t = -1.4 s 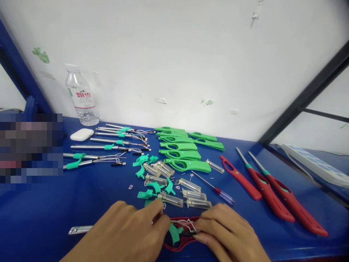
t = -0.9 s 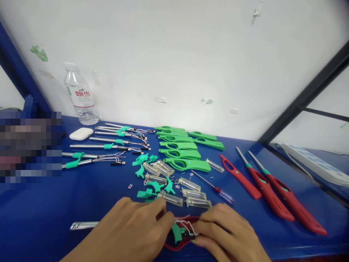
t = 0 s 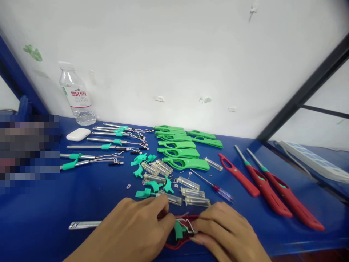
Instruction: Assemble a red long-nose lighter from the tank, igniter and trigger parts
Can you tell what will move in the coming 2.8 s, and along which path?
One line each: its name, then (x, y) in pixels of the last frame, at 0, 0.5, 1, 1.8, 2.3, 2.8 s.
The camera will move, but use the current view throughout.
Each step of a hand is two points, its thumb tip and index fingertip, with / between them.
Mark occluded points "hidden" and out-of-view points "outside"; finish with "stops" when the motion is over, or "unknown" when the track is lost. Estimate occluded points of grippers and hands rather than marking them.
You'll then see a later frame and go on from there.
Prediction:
left hand: (133, 224)/(164, 228) (165, 230)/(166, 231) (158, 223)/(165, 230) (124, 209)/(152, 206) (138, 208)/(157, 217) (140, 204)/(158, 209)
right hand: (200, 237)/(190, 233) (197, 239)/(191, 237) (192, 240)/(189, 230) (209, 208)/(200, 205) (206, 206)/(197, 203) (206, 202)/(199, 200)

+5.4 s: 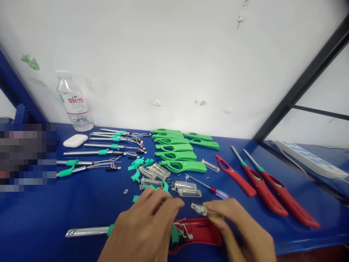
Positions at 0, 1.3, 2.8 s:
open red lighter body with metal nozzle and green trigger: (176, 232) (179, 232) (183, 234)
clear plastic fuel tank: (204, 211) (203, 220) (199, 219)
left hand: (164, 211)/(183, 212) (169, 210)/(183, 210) (174, 218)/(181, 221)
right hand: (211, 217)/(201, 210) (208, 217)/(198, 215) (202, 224)/(193, 214)

